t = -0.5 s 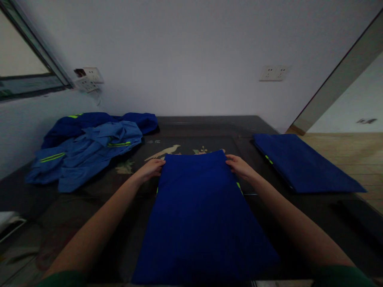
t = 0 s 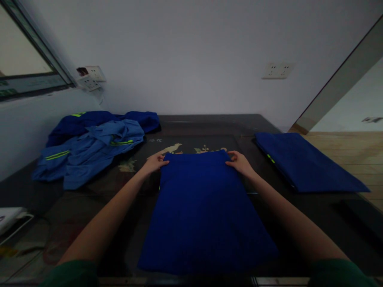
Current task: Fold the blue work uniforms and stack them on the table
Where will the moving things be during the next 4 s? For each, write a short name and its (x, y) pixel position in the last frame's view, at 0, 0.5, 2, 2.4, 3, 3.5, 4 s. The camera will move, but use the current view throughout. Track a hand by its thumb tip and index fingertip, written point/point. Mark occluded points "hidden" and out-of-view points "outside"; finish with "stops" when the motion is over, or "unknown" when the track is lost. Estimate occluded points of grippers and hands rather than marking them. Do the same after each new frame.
left hand: (169, 161)/(165, 161) (189, 183)/(191, 170) (149, 235)/(154, 210) (152, 253)/(155, 225) (148, 257)/(154, 237) (200, 237)/(205, 219) (185, 248)/(192, 222)
right hand: (228, 162)/(228, 154) (215, 172)/(214, 161) (254, 226)/(243, 209) (265, 250)/(256, 223) (268, 257)/(260, 238) (198, 247)/(197, 218) (230, 252)/(227, 222)

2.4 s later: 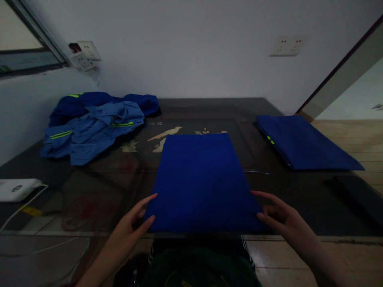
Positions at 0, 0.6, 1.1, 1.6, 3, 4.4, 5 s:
dark blue work shirt: (202, 180) (202, 186) (198, 190) (201, 185) (209, 180) (282, 155) (345, 124)
left hand: (155, 213)/(157, 193) (152, 218)/(157, 205) (198, 203)/(203, 190) (185, 213)/(191, 191) (190, 152)/(193, 145) (199, 144)/(199, 134) (295, 109)/(295, 91)
right hand: (256, 212)/(250, 193) (259, 219)/(253, 207) (196, 211)/(196, 188) (225, 216)/(223, 192) (211, 156)/(208, 147) (273, 183)/(263, 164) outside

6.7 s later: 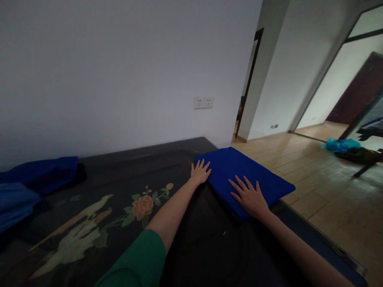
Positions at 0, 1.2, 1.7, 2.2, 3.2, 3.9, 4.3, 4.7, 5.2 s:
dark blue work shirt: (242, 177) (233, 184) stops
light blue work shirt with reflective stripe: (15, 203) outside hidden outside outside hidden outside outside hidden
left hand: (211, 169)/(210, 162) outside unknown
right hand: (233, 193)/(229, 180) (145, 268)/(140, 265) (143, 255)/(142, 249) outside (128, 225)/(130, 225) (186, 260)/(186, 238) (192, 265)/(193, 243) (185, 257)/(189, 246) (189, 256)/(197, 249)

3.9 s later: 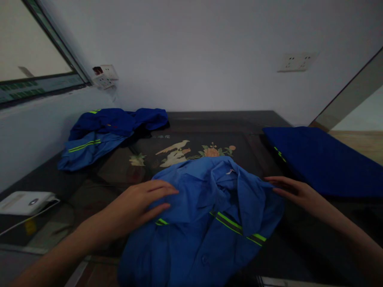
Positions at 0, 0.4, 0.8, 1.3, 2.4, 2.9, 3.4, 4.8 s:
light blue work shirt with reflective stripe: (200, 227) (201, 226) (204, 226) (217, 234) (219, 172) (220, 182) (221, 194) (199, 186)
left hand: (164, 218)/(179, 206) (197, 190)/(200, 179) (193, 181)/(192, 183) (194, 168)/(191, 163) unknown
right hand: (269, 190)/(262, 181) (276, 193)/(270, 185) (265, 189)/(264, 187) (277, 186)/(281, 187) unknown

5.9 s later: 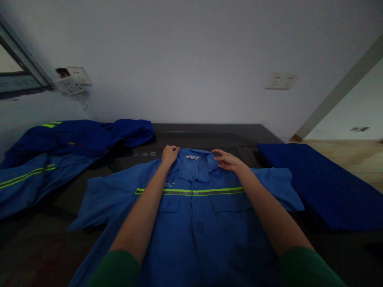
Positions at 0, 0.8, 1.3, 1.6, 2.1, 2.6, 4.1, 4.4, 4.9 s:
left hand: (179, 148)/(179, 151) (184, 147)/(186, 148) (206, 163)/(205, 165) (195, 151)/(194, 153) (179, 152)/(178, 151) (177, 151)/(177, 152) (174, 147)/(177, 147) (175, 152)/(178, 154) (176, 149)/(177, 153)
right hand: (213, 160)/(211, 152) (211, 152)/(207, 151) (207, 148)/(204, 148) (205, 145)/(207, 144) (209, 151)/(207, 148) (206, 156)/(203, 154) (207, 146)/(206, 144) (207, 152)/(206, 153) (202, 152)/(205, 151)

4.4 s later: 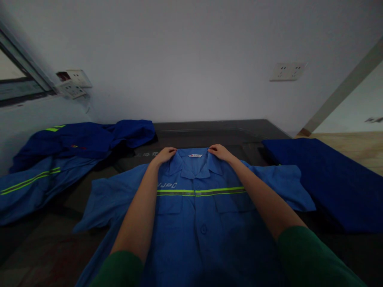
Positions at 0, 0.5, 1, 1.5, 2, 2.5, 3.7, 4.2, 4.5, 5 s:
left hand: (176, 152)/(180, 153) (178, 148)/(179, 152) (179, 161)/(181, 154) (183, 165)/(180, 157) (197, 158)/(199, 154) (211, 161)/(203, 152) (202, 150)/(201, 148) (194, 149)/(193, 149) stops
right hand: (209, 150)/(209, 151) (205, 151)/(208, 149) (211, 159)/(207, 156) (205, 163)/(204, 159) (209, 151)/(204, 152) (211, 149)/(207, 152) (209, 146)/(210, 149) (206, 152)/(206, 148) (206, 151)/(205, 149) (207, 148)/(208, 151)

